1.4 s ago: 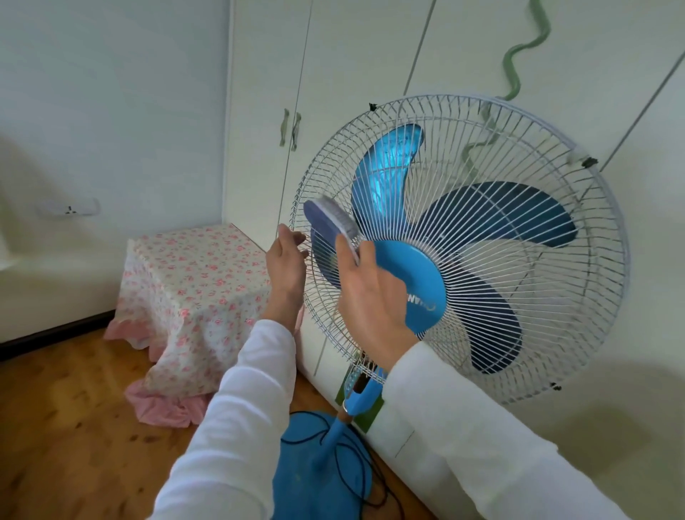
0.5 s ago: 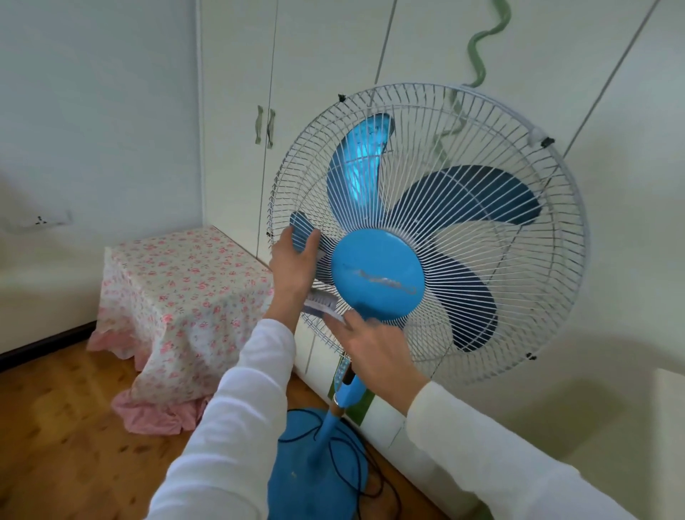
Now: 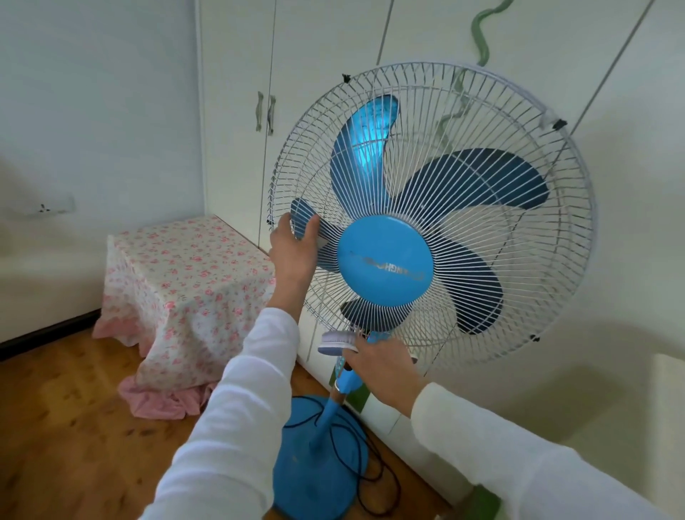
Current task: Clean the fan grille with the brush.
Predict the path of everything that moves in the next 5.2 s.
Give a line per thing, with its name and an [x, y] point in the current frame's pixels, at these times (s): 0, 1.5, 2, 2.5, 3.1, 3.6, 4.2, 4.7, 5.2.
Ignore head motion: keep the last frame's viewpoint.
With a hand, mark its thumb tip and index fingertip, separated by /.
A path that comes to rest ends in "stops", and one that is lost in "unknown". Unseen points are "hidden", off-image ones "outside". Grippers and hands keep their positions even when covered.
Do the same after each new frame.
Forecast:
purple and white cleaning brush: [349, 344] [466, 181] [555, 70] [574, 142] [588, 193] [593, 201] [587, 201] [582, 280] [550, 315]
left hand: [315, 212]/[287, 209] [389, 92]/[371, 78] [490, 66]/[479, 64] [506, 88]/[479, 99] [533, 110]/[505, 113] [540, 118]/[507, 123] [533, 129]/[509, 137] [545, 134]/[515, 141] [561, 153]/[522, 165]
right hand: [372, 366]/[355, 350] [480, 214]/[475, 180] [577, 97]/[560, 80] [589, 165]/[584, 143] [611, 215]/[587, 203] [614, 221]/[594, 198] [609, 222]/[588, 200] [605, 297]/[585, 275] [566, 332]/[546, 313]

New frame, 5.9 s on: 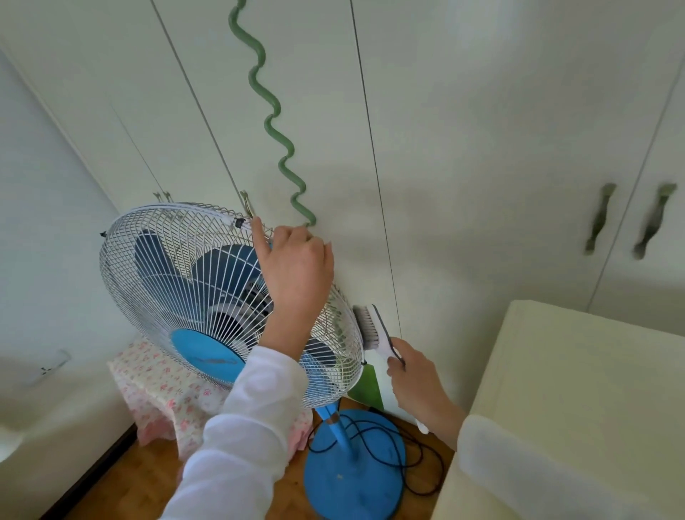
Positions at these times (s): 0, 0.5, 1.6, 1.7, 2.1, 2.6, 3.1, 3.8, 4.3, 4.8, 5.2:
purple and white cleaning brush: [382, 341] [370, 282] [320, 287] [325, 294] [326, 271] [341, 314] [348, 294] [352, 306] [358, 348] [357, 354] [354, 386]
left hand: [320, 241]/[311, 257] [284, 226]/[279, 227] [248, 217]/[249, 218] [250, 217]/[252, 219] [247, 218]/[250, 219] [249, 220]/[250, 227] [278, 222]/[275, 236] [298, 238]/[292, 256] [292, 236]/[284, 257] stops
right hand: [392, 352]/[383, 335] [384, 296]/[373, 282] [304, 274]/[286, 270] [307, 280]/[288, 278] [336, 278]/[319, 267] [323, 308]/[309, 299] [356, 300]/[340, 291] [360, 313]/[346, 301] [360, 349]/[347, 336] [348, 346]/[335, 334] [349, 380]/[336, 381]

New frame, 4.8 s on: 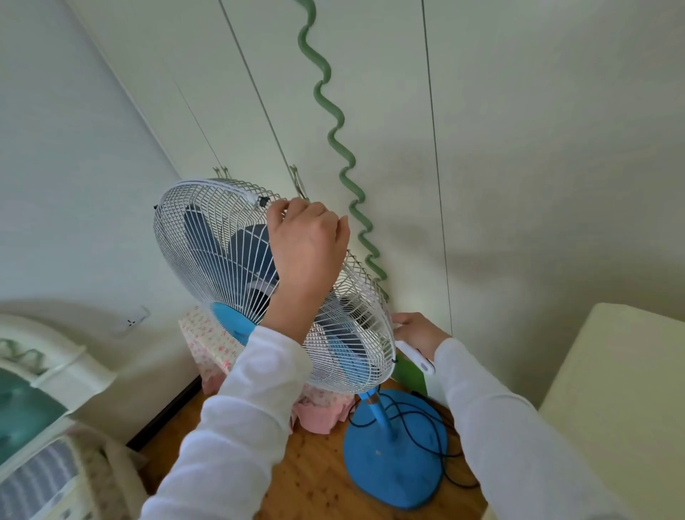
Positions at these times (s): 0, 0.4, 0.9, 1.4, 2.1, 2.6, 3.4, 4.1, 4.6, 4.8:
purple and white cleaning brush: [399, 344] [393, 378] [404, 318] [402, 226] [281, 172] [163, 184] [164, 179] [159, 191] [189, 207] [197, 206]
left hand: [333, 214]/[325, 243] [332, 217]/[323, 243] [323, 211]/[315, 234] [292, 216]/[297, 221] [236, 227]/[255, 239] [189, 214]/[203, 235] [153, 187]/[168, 170] [151, 193]/[161, 208] [187, 205]/[187, 221] [191, 204]/[201, 216]
right hand: [390, 336]/[377, 321] [389, 371]/[375, 370] [403, 332]/[407, 317] [401, 248]/[410, 229] [294, 218]/[295, 179] [172, 222]/[181, 202] [176, 229]/[177, 189] [176, 227]/[175, 191] [167, 224]/[169, 197] [163, 220]/[165, 196]

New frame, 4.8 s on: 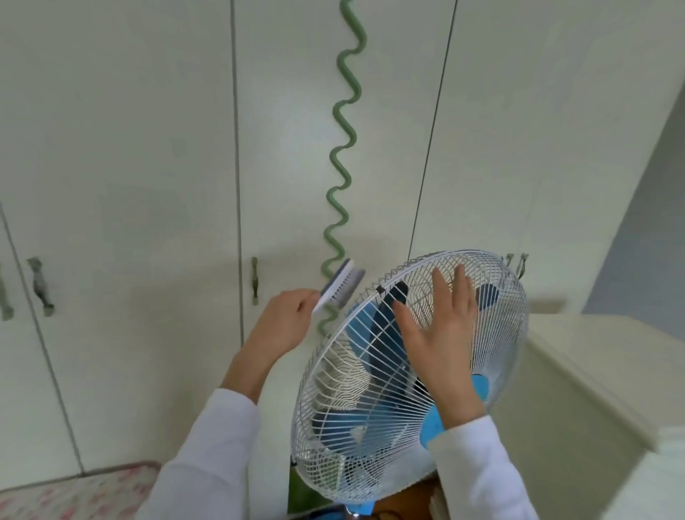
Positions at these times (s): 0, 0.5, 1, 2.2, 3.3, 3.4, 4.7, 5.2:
purple and white cleaning brush: [333, 292] [372, 266] [354, 268] [373, 289] [322, 317] [320, 315] [299, 349] [304, 391]
left hand: [313, 292]/[322, 307] [354, 263]/[349, 286] [335, 273]/[346, 285] [364, 288]/[365, 304] [311, 322]/[317, 334] [307, 321]/[310, 337] [287, 358]/[293, 372] [289, 399]/[296, 411]
right hand: [397, 301]/[435, 266] [365, 307]/[424, 270] [363, 325]/[419, 281] [343, 329]/[411, 285] [326, 347]/[398, 305] [322, 352]/[396, 308] [313, 372]/[388, 334] [319, 376]/[391, 339]

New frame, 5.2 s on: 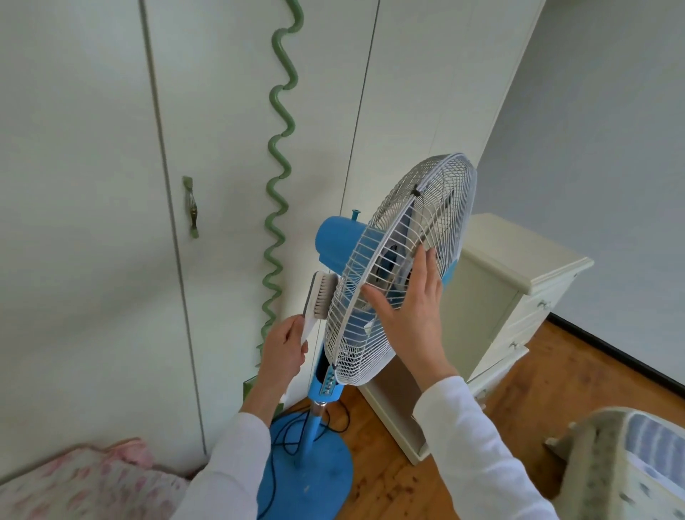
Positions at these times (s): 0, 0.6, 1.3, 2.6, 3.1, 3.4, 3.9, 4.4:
purple and white cleaning brush: [315, 308] [323, 305] [325, 329] [321, 365] [320, 366] [333, 377] [345, 381] [349, 377]
left hand: [300, 319]/[314, 327] [314, 303]/[326, 308] [322, 315]/[333, 327] [314, 383]/[330, 392] [318, 379]/[333, 389] [328, 388]/[344, 398] [339, 384]/[354, 390] [341, 374]/[353, 386]
right hand: [362, 283]/[422, 238] [361, 322]/[416, 266] [352, 347]/[403, 296] [360, 344]/[396, 301] [364, 360]/[398, 322] [369, 367]/[395, 331] [371, 383]/[386, 349] [380, 373]/[394, 340]

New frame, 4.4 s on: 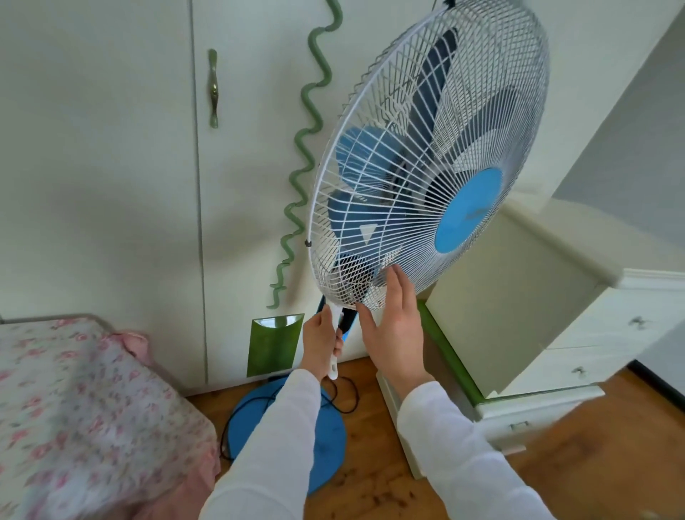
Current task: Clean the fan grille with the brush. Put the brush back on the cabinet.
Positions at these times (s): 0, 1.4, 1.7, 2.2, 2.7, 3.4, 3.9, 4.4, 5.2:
purple and white cleaning brush: [334, 313] [278, 272] [254, 236] [453, 113] [615, 153] [604, 177] [623, 173] [595, 205] [604, 206]
left hand: [326, 308]/[336, 325] [268, 280]/[290, 292] [241, 248]/[272, 263] [429, 124]/[478, 151] [598, 155]/[626, 197] [603, 186]/[620, 197] [619, 186]/[633, 195] [575, 190]/[561, 192] [578, 198]/[561, 190]
right hand: [361, 302]/[389, 267] [389, 298]/[411, 269] [386, 282]/[400, 255] [469, 208]/[481, 187] [599, 232]/[613, 213] [622, 206]/[628, 205] [622, 202]/[628, 217] [605, 224]/[603, 229] [604, 211]/[610, 203]

